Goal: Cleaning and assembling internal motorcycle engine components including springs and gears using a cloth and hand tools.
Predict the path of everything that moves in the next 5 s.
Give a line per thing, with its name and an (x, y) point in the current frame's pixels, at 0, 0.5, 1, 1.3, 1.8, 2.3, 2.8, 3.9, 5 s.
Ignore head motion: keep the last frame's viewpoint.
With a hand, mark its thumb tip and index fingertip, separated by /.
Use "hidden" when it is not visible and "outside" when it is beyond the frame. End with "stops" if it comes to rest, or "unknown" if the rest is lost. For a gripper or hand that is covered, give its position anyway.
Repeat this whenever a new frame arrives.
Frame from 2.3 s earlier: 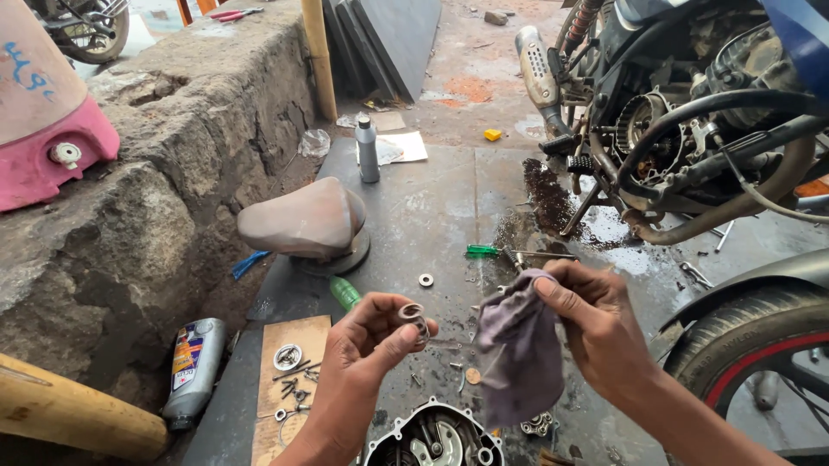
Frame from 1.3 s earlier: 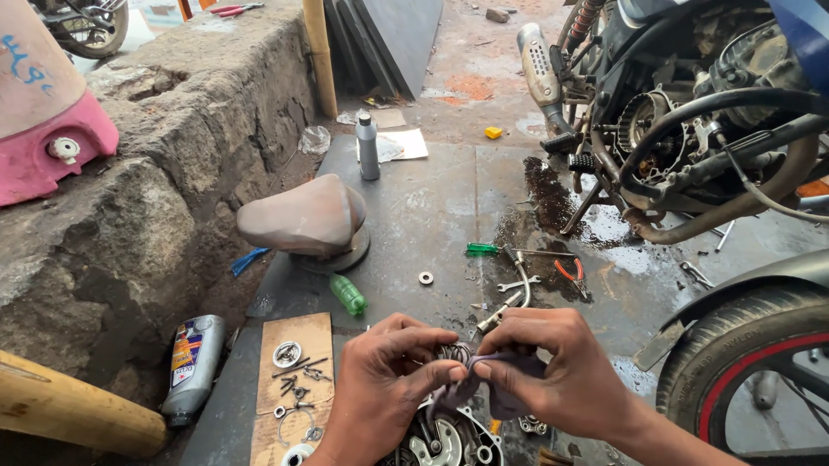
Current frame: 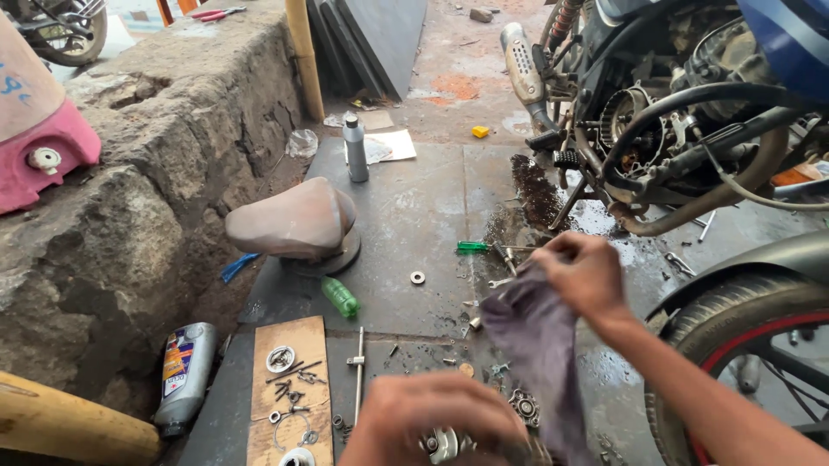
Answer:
purple cloth rag: (541, 343) (482, 413) (461, 332) (455, 408) (467, 390) (449, 406) (464, 349) (460, 385) (439, 409)
small metal coil spring: (465, 373) (470, 373) (466, 369) (471, 369) (468, 370) (449, 374) (433, 331) (431, 368) (439, 362)
left hand: (506, 458)/(514, 440) (455, 391)/(467, 353) (459, 383)/(465, 349) (460, 382)/(464, 354) (455, 385)/(461, 358) (447, 368)/(444, 362) (433, 327)/(432, 335) (431, 378)/(444, 347) (445, 382)/(447, 339)
right hand: (539, 256)/(541, 258) (483, 361)/(473, 350) (494, 364)/(487, 352) (483, 361)/(481, 348) (487, 368)/(478, 358) outside/(518, 462) (571, 302)/(621, 313) (495, 341)/(482, 331) (464, 362)/(457, 346)

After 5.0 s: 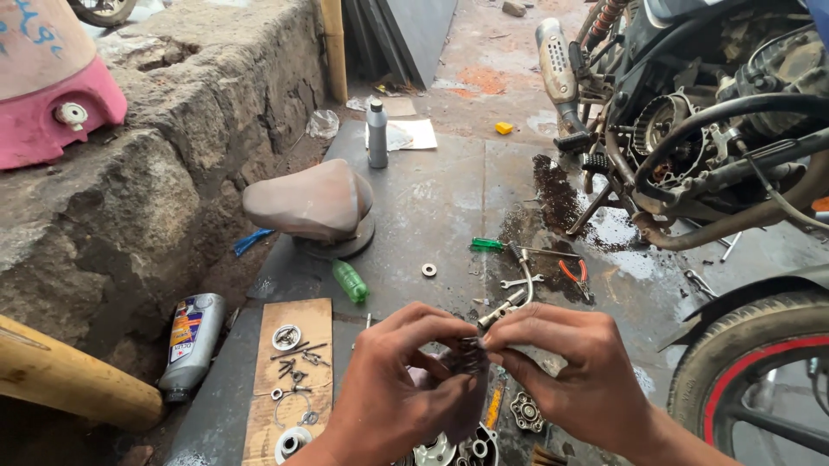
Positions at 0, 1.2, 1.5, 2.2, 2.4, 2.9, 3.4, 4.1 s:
purple cloth rag: (466, 401) (453, 393) (456, 420) (452, 373) (450, 365) (479, 400) (461, 376) (467, 397)
small metal coil spring: (469, 353) (474, 363) (480, 369) (475, 363) (475, 365) (477, 373) (479, 371) (473, 359)
left hand: (473, 375)/(479, 331) (488, 398)/(473, 338) (489, 401)/(483, 349) (491, 397)/(472, 326) (493, 398)/(474, 323) (489, 407)/(485, 327) (497, 405)/(476, 318) (484, 388)/(483, 312)

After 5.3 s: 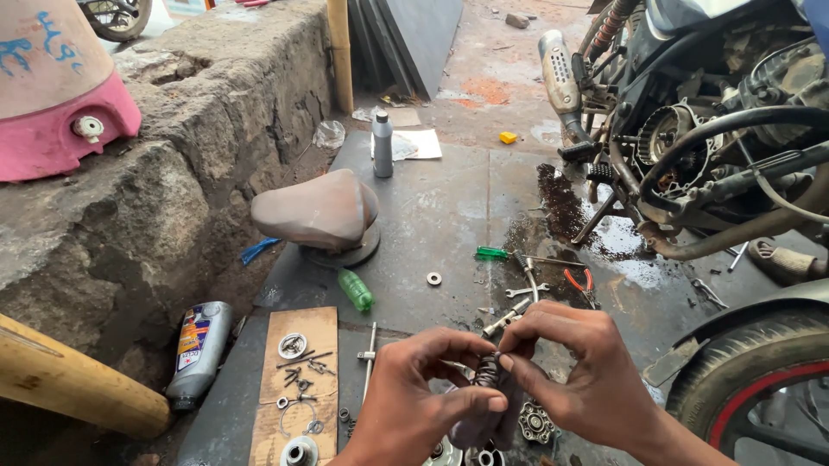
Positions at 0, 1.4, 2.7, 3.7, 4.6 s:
purple cloth rag: (482, 417) (571, 275) (463, 423) (461, 384) (487, 422)
small metal coil spring: (488, 374) (515, 385) (490, 362) (492, 363) (499, 374)
left hand: (503, 403)/(492, 356) (505, 403)/(513, 372) (494, 395)/(484, 358) (498, 392)/(494, 337) (504, 402)/(492, 331)
right hand: (505, 363)/(506, 347) (589, 260)/(589, 250) (507, 354)/(514, 345) (508, 356)/(527, 353) (510, 357)/(531, 350)

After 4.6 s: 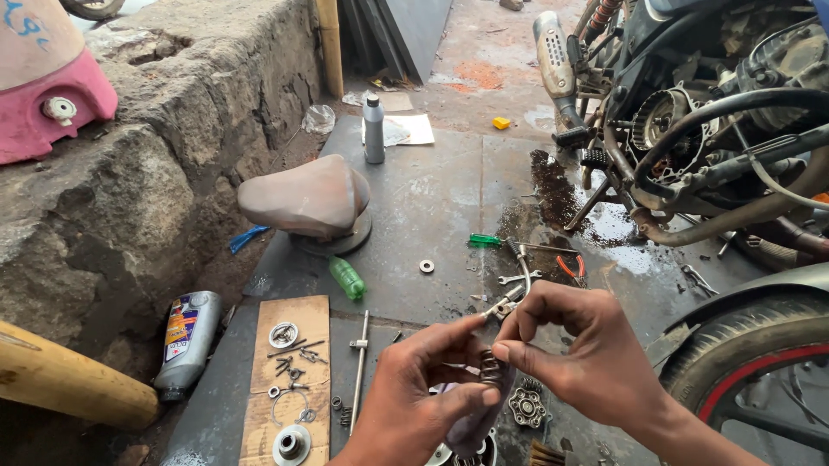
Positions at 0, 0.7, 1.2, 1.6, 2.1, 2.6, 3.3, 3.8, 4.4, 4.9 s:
purple cloth rag: (477, 417) (482, 397) (583, 290) (535, 332) (440, 423) (512, 374) (450, 372) (448, 387) (491, 354) (616, 292)
small metal coil spring: (490, 368) (439, 386) (399, 401) (462, 377) (431, 381) (431, 413) (404, 379) (402, 405) (463, 413) (362, 387)
left hand: (495, 397)/(483, 324) (489, 388)/(477, 296) (454, 384)/(460, 312) (477, 384)/(477, 300) (475, 380)/(460, 302) (471, 380)/(470, 338) (468, 331)/(465, 329) (464, 363)/(442, 314) (457, 350)/(442, 334) (351, 394)/(344, 379)
right hand: (501, 350)/(523, 343) (487, 361)/(546, 353) (731, 184)/(718, 190) (534, 302)/(553, 310) (491, 351)/(534, 353) (616, 282)/(629, 279) (453, 333)/(465, 323) (449, 331)/(439, 323) (469, 310)/(467, 317) (611, 245)/(598, 246)

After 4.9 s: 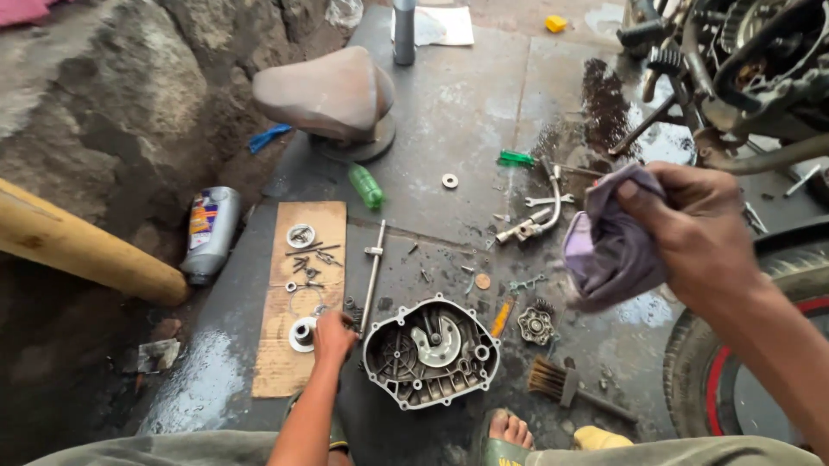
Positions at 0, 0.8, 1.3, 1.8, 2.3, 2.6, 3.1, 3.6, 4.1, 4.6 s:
purple cloth rag: (614, 243) (679, 285) (671, 279) (563, 298) (481, 417) (442, 391) (429, 418) (399, 399) (424, 405) (407, 412)
small metal coil spring: (351, 325) (332, 369) stops
small metal coil spring: (544, 307) (544, 307) (549, 283) hidden hidden hidden hidden hidden hidden hidden
left hand: (355, 333)/(349, 319) (504, 341)/(506, 328) (513, 314)/(512, 304) (519, 314)/(531, 298) (450, 353)/(481, 306) (419, 366)/(442, 336) (419, 372)/(445, 333) (420, 354)/(440, 330) (415, 342)/(429, 327) (416, 348)/(431, 332)
right hand: (614, 192)/(601, 193) (706, 232)/(708, 228) (698, 228)/(697, 228) (588, 283)/(588, 273) (514, 337)/(480, 324) (494, 359)/(471, 338) (484, 343)/(452, 339) (470, 347)/(443, 339) (458, 346)/(440, 331) (481, 337)/(469, 326)

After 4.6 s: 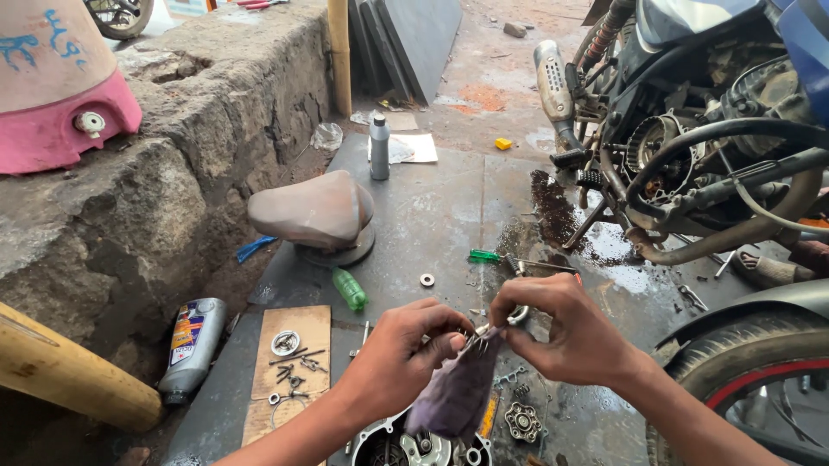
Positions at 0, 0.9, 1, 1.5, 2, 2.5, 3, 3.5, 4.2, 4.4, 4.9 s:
purple cloth rag: (459, 391) (457, 390) (459, 388) (453, 376) (467, 372) (448, 360) (496, 401) (436, 396) (451, 371) (442, 399) (542, 319)
small metal coil spring: (475, 340) (474, 339) (475, 340) (455, 337) (469, 322) (423, 311) (456, 333) (472, 349) (468, 346) (453, 343) (428, 311)
left hand: (462, 342)/(469, 333) (465, 337)/(465, 338) (464, 337)/(464, 335) (453, 315)/(445, 326) (460, 320)/(468, 311) (432, 304)/(432, 309) (454, 341)/(460, 317) (465, 359)/(470, 331) (459, 350)/(467, 337) (453, 337)/(455, 329) (426, 306)/(423, 308)
right hand: (505, 334)/(498, 325) (497, 345)/(488, 334) (499, 342)/(494, 333) (490, 392)/(496, 388) (504, 313)/(525, 321) (498, 419)/(487, 415) (502, 332)/(493, 323) (489, 345)/(491, 338) (496, 361)/(495, 358) (487, 413)/(495, 414) (634, 285)/(654, 274)

